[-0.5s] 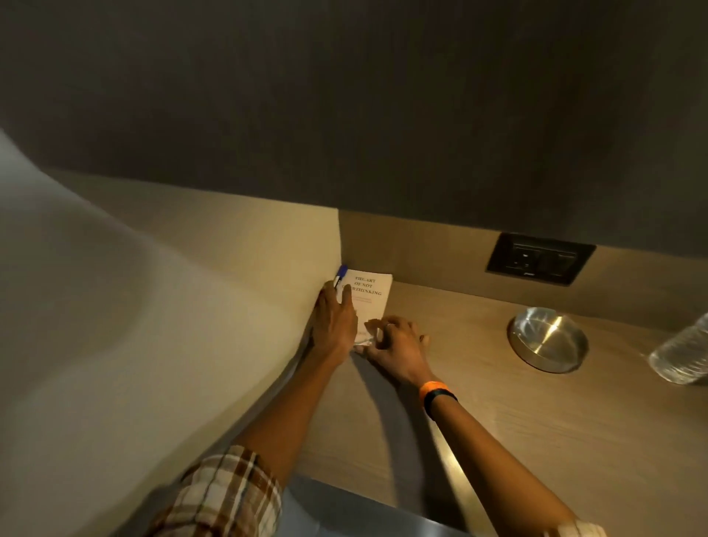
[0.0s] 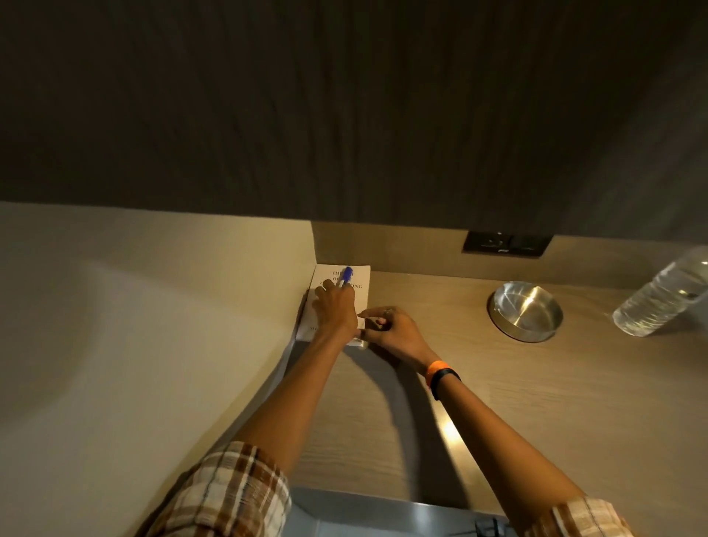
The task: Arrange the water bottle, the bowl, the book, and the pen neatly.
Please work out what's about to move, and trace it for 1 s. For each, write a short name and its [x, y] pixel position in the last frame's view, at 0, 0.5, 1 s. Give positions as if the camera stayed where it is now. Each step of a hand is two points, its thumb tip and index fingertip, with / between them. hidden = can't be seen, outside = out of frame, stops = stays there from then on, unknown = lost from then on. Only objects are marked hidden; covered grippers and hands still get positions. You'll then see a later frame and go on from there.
marker pen with blue cap: [342, 288] [428, 316] [424, 311]
left hand: [347, 309]/[344, 288] [421, 321]/[421, 307] [422, 340]/[425, 312]
right hand: [358, 334]/[363, 319] [432, 328]/[425, 320] [428, 311]/[431, 303]

